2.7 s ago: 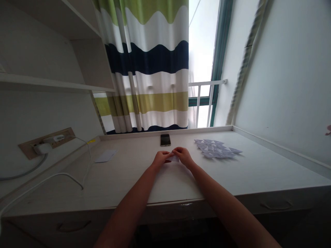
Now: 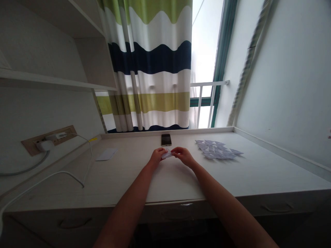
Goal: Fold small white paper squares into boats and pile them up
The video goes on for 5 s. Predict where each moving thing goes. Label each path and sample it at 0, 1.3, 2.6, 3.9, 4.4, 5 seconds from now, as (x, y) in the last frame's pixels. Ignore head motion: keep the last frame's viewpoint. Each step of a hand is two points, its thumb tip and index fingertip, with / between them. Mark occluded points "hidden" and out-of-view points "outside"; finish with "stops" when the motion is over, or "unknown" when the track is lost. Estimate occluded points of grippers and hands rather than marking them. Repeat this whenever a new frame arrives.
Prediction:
small white folded paper: (167, 154) (172, 153) (171, 151) (172, 149) (172, 150) (172, 152)

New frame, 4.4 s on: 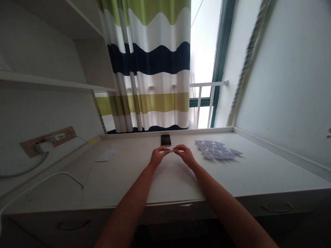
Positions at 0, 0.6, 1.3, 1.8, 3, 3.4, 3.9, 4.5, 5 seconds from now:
left hand: (170, 151)/(170, 150) (171, 152)/(171, 153) (171, 152)/(171, 153) (169, 149)/(170, 150) (174, 155)/(172, 154) (174, 156)/(173, 155) (173, 155)/(171, 150) (176, 157)/(174, 152) (177, 158)/(174, 152)

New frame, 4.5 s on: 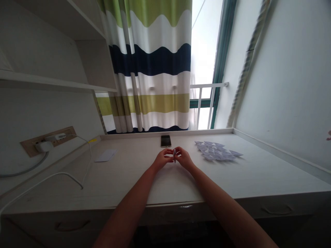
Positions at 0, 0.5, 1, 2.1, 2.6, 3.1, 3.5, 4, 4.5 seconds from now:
left hand: (176, 158)/(174, 152) (177, 159)/(174, 153) (177, 159)/(175, 153) (171, 153)/(171, 149) stops

